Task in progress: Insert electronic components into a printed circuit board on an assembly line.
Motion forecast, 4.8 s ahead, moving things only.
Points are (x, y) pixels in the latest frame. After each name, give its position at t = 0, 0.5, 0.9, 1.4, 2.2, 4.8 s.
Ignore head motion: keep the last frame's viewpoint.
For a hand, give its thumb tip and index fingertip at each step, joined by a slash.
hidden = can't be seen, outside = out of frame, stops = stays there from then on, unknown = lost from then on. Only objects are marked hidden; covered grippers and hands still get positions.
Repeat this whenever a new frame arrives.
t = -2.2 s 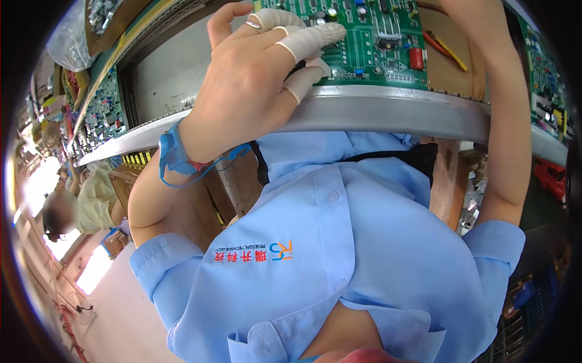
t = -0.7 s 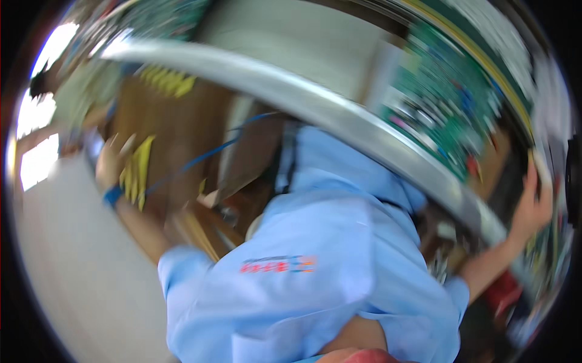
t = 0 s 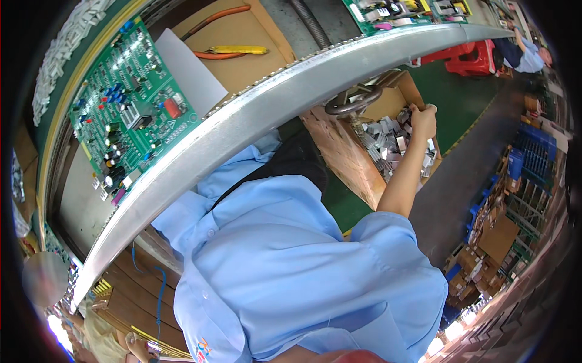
yellow and black transformer: hidden (123, 343) (91, 323) (81, 268) (87, 259) hidden
large aluminium heat sink component: hidden (438, 109) (386, 36) (121, 153) (133, 153) hidden
left hand: (128, 322)/(127, 321) (119, 345)/(118, 340) (84, 322)/(73, 308) (65, 277)/(63, 248) (94, 283)/(75, 232) (131, 148)/(128, 137)
right hand: (413, 106)/(427, 110) (427, 103)/(432, 104) (390, 58)/(379, 8) (136, 147)/(107, 146) (148, 143)/(118, 149) unknown

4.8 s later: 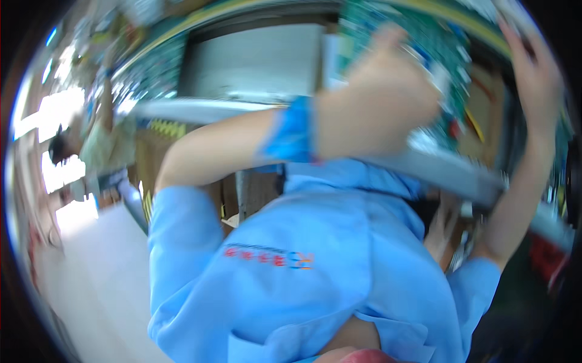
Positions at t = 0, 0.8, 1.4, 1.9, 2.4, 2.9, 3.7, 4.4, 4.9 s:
green circuit board: (414, 73) (421, 84) (475, 96) (508, 121) (525, 137) (538, 146) (548, 151) stops
green circuit board: (155, 73) (171, 64) (187, 67) (262, 56) (371, 60) stops
white plastic connector: hidden hidden hidden hidden hidden hidden (306, 87) (308, 88) (317, 89)
white plastic connector: hidden hidden hidden hidden hidden hidden hidden outside (358, 6)
left hand: (396, 108)/(402, 100) (159, 65)/(158, 56) (175, 67)/(177, 62) (244, 63)/(243, 42) (359, 33)/(358, 19) outside (308, 93)/(297, 94) (311, 92)/(298, 94) (294, 24)/(287, 38)

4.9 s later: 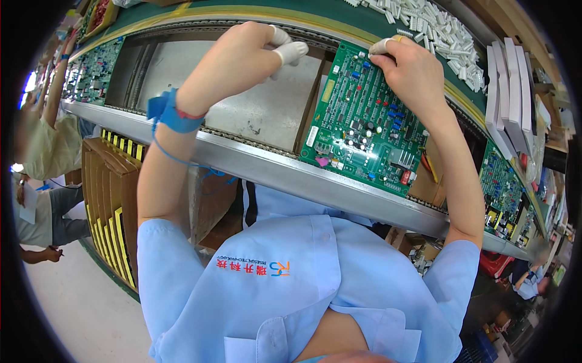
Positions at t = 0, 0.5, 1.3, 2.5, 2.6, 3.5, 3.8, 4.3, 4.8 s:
white plastic connector: (374, 54) (372, 56) (377, 57) hidden hidden (384, 65) stops
left hand: (304, 55)/(285, 65) (305, 54)/(295, 51) (302, 60)/(298, 54) (316, 60)/(310, 57) (308, 53)/(305, 50) (311, 61)/(308, 52) (307, 60)/(306, 50) outside outside
right hand: (377, 55)/(378, 54) (378, 59)/(379, 56) (384, 60)/(385, 52) (537, 103)/(539, 92) (541, 106)/(539, 89) (360, 149)/(358, 132) (359, 150)/(357, 129) (409, 142)/(412, 114) (424, 135)/(430, 113)

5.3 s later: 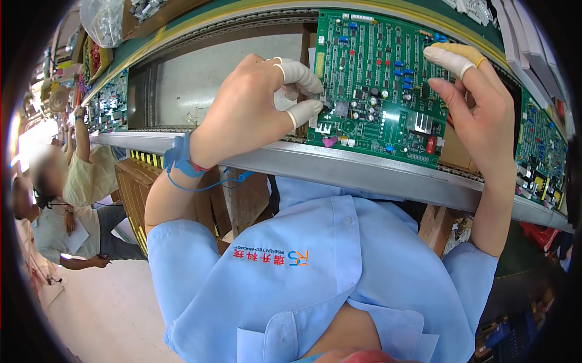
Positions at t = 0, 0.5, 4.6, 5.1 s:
left hand: (308, 107)/(309, 89) (316, 114)/(316, 100) (329, 118)/(351, 120) (336, 114)/(363, 116)

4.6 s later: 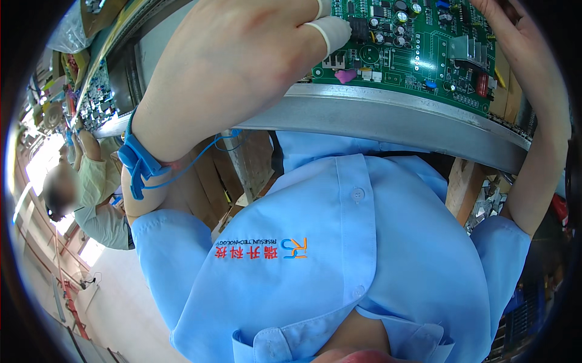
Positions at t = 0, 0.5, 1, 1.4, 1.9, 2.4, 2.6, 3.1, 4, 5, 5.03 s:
black cylindrical capacitor: hidden hidden hidden hidden hidden hidden hidden hidden (419, 69) (409, 62) (413, 63)
left hand: (323, 47)/(356, 42) (335, 42)/(375, 35) (343, 37)/(415, 9) outside outside unknown

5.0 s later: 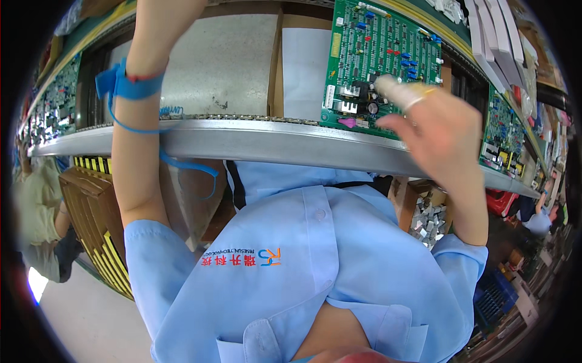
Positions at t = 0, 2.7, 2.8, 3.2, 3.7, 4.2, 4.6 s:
small aluminium heat sink: hidden (409, 122) (372, 37) hidden hidden hidden hidden
left hand: outside (395, 93)/(434, 71) (390, 37)/(429, 4) unknown

